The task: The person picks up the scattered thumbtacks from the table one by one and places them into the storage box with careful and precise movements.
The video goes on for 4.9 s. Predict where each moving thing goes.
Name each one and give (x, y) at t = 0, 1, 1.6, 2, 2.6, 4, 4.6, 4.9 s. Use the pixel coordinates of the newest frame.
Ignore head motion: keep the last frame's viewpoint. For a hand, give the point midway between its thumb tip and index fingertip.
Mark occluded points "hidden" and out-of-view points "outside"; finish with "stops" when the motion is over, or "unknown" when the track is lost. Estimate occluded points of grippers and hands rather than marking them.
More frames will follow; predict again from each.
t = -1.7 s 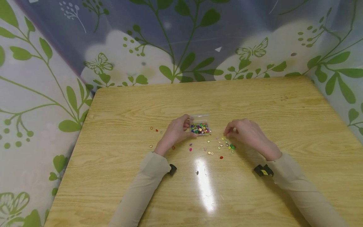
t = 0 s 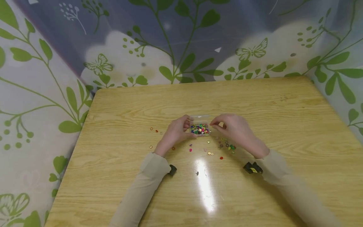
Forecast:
green thumbtack: (234, 148) (232, 146) (232, 146) (229, 140) (209, 129) hidden hidden hidden
right hand: (211, 126) (228, 146) (230, 145) (227, 139) (208, 129) (221, 131) (229, 145) (229, 143)

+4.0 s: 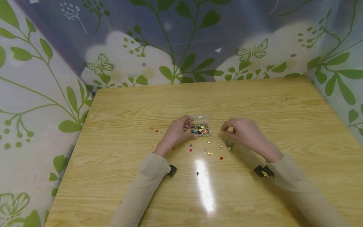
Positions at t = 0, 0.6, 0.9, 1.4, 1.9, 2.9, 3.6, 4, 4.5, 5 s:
green thumbtack: (231, 146) (231, 146) (231, 145) (229, 141) (214, 129) (204, 127) hidden hidden hidden hidden
right hand: (221, 131) (229, 145) (229, 143) (229, 139) (215, 129) (204, 127) (216, 128) (226, 136) (229, 145) (228, 142)

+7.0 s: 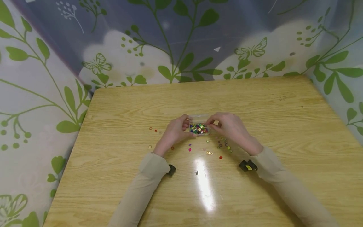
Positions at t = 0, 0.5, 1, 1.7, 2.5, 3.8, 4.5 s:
gold thumbtack: (230, 151) (230, 151) (230, 151) (230, 143) (217, 134) (202, 123) hidden
right hand: (206, 125) (219, 132) (229, 149) (229, 142) (216, 134) (203, 124) (222, 136)

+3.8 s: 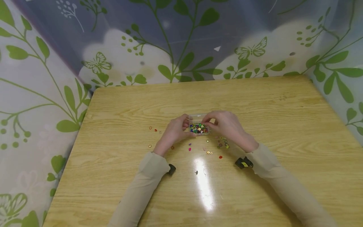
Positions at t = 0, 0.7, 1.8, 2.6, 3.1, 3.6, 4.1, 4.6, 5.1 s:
yellow thumbtack: (227, 146) (227, 146) (228, 143) (209, 129) (200, 126) (199, 125) hidden hidden hidden
right hand: (203, 123) (222, 135) (227, 140) (210, 128) (200, 125) (199, 125) (214, 126) (224, 141) (224, 142)

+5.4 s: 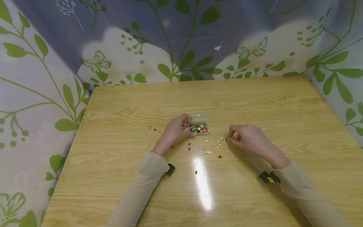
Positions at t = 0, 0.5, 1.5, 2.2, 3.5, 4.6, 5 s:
silver thumbtack: (227, 139) (213, 130) hidden hidden hidden hidden hidden
pale metallic thumbtack: (225, 141) (225, 141) (225, 141) (224, 140) (215, 133) (200, 123) hidden
right hand: (227, 138) (212, 130) (209, 127) (224, 137) (215, 131) (200, 124) (214, 126)

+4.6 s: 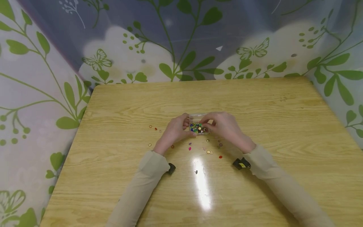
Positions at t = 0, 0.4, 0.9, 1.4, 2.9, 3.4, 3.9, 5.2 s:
gold thumbtack: hidden (225, 138) (224, 138) (227, 131) (198, 122) hidden hidden hidden
gold thumbtack: (222, 138) (222, 138) (222, 138) (222, 138) (222, 138) (222, 138) (220, 137) (200, 124)
right hand: (201, 124) (215, 126) (224, 136) (227, 131) (199, 124) (213, 125) (219, 136) (199, 124)

